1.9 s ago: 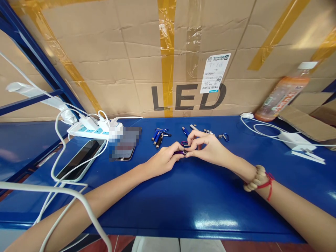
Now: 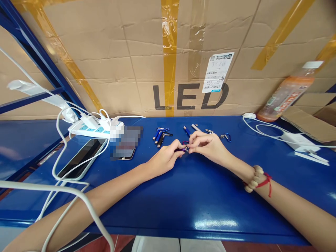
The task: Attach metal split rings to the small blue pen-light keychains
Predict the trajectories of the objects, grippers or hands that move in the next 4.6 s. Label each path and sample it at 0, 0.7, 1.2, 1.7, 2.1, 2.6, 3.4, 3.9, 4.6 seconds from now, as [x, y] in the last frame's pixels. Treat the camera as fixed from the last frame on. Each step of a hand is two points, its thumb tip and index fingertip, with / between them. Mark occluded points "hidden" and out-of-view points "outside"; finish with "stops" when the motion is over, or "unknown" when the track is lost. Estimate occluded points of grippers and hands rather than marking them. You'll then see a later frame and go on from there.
purple pen-light keychain: [183, 149] [181, 148] [179, 147] [179, 147] [181, 147] [181, 150] [178, 148] [176, 144] [173, 142]
left hand: [183, 151]/[181, 154] [182, 151]/[181, 155] [184, 149]/[181, 148] [185, 149]/[185, 143] [184, 147]/[187, 153] [184, 152]/[186, 153] [182, 149]/[180, 150] [182, 144]/[182, 144] [181, 143]/[176, 145]
right hand: [187, 151]/[190, 152] [184, 151]/[192, 153] [185, 147]/[188, 149] [186, 147]/[188, 147] [187, 148]/[187, 148] [185, 152]/[189, 155] [182, 151]/[189, 149] [185, 149]/[185, 139] [185, 150]/[182, 148]

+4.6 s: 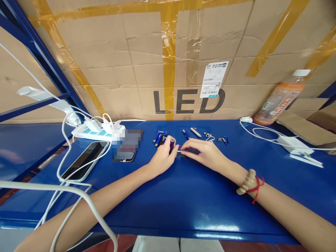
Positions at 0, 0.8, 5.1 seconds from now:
purple pen-light keychain: [172, 145] [175, 146] [165, 142]
left hand: [180, 146]/[175, 147] [182, 148]/[177, 151] [217, 214]/[219, 203]
right hand: [184, 153]/[181, 150] [186, 147]/[182, 145] [185, 145]/[183, 140]

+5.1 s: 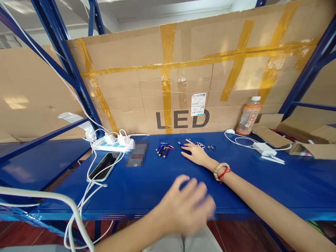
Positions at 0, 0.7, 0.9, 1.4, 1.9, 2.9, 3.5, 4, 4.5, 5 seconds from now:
blue pen-light body: [181, 144] [162, 140] [168, 145] [170, 147] [179, 152] [175, 149] [176, 150] [176, 150] [179, 153] [179, 154]
left hand: [201, 187]/[203, 182] [166, 136]/[168, 142] [172, 142]/[173, 145] [172, 143]/[174, 146] [181, 152]/[181, 153] [176, 150]/[178, 151] [178, 150]/[178, 152] [179, 151]/[178, 151] [181, 156]/[181, 152] [180, 157]/[182, 154]
right hand: [182, 152]/[180, 148] [179, 153]/[176, 145] [178, 154]/[173, 148] [178, 155]/[172, 149] [183, 148]/[180, 147] [179, 148]/[175, 138] [195, 139]/[190, 138] [192, 138]/[192, 140] [183, 151]/[181, 152] [182, 157]/[179, 155]

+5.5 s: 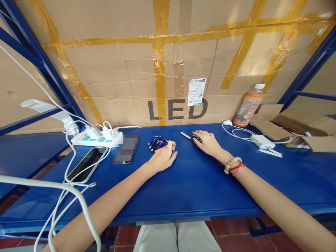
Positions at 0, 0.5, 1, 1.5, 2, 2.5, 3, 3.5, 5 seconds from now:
small pen-light end cap with ring: [206, 140] [206, 140] [206, 140] [206, 140] [206, 140] [202, 136] [198, 133] [192, 132] [180, 150]
left hand: [176, 152]/[176, 149] [176, 152]/[177, 149] [177, 153]/[177, 149] [177, 149]/[176, 149] [178, 151]/[177, 151] [179, 152]/[178, 153] [179, 151]/[177, 148] [174, 145]/[176, 144] [177, 151]/[178, 152]
right hand: [195, 138]/[192, 133] [192, 140]/[190, 141] [191, 140]/[190, 142] [185, 139]/[184, 138] [178, 149]/[176, 149] [205, 135]/[203, 134] [199, 134]/[197, 134] [192, 132]/[190, 131] [180, 152]/[181, 154]

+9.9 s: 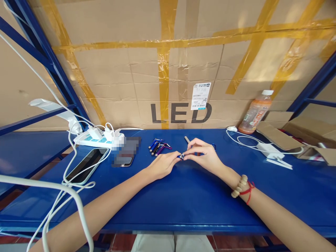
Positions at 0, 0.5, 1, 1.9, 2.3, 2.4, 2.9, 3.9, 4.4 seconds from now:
left hand: [179, 158]/[180, 161] [180, 160]/[182, 159] [179, 156]/[182, 152] [178, 155]/[182, 152] [178, 158]/[180, 157] [178, 159]/[180, 159] [178, 158]/[178, 158] [178, 155]/[181, 152] [175, 152]/[179, 150]
right hand: [184, 156]/[183, 156] [180, 157]/[182, 158] [180, 155]/[183, 157] [183, 153]/[180, 152] [182, 156]/[182, 158] [182, 157]/[183, 159] [181, 156]/[184, 157] [180, 152]/[185, 156] [180, 153]/[180, 149]

